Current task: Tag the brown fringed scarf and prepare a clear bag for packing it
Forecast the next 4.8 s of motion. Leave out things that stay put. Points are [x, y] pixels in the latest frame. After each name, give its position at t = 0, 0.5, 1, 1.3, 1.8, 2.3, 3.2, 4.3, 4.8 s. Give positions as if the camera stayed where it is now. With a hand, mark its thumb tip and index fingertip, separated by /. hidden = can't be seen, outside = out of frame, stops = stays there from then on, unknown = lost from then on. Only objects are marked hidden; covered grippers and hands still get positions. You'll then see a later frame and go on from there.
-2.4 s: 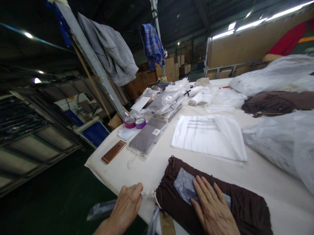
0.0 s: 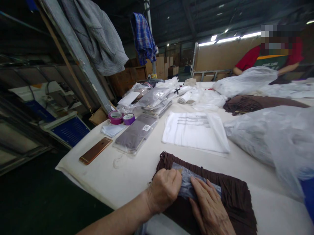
narrow clear plastic sleeve: [187, 190] [194, 188] hidden hidden hidden hidden hidden hidden hidden
left hand: [179, 178]/[178, 182] [175, 154]/[177, 157] [183, 141]/[184, 138] [188, 145]/[188, 139] [200, 146]/[199, 144] [198, 143]/[200, 146] [201, 146]/[200, 144] [198, 143]/[197, 144] [198, 145]/[197, 145]
right hand: [192, 199]/[192, 180] [214, 167]/[209, 158] [207, 142]/[206, 143] [205, 141]/[206, 143] [204, 140]/[206, 142] [204, 140]/[205, 142] [204, 141]/[206, 142] [215, 138]/[209, 137] unknown

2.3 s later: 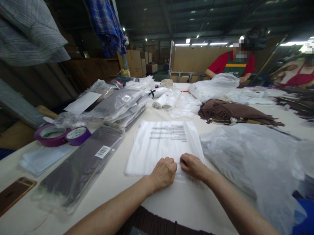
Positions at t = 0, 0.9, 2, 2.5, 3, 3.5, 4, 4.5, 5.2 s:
left hand: [172, 169]/[174, 172] [175, 172]/[174, 171] [172, 169]/[171, 171] [172, 171]/[171, 173] [171, 172]/[170, 174] [171, 173]/[170, 172] [168, 171]/[166, 173] [167, 172]/[167, 173] [167, 174]/[168, 176]
right hand: [179, 163]/[181, 164] [180, 163]/[181, 164] [190, 182]/[183, 176] unknown

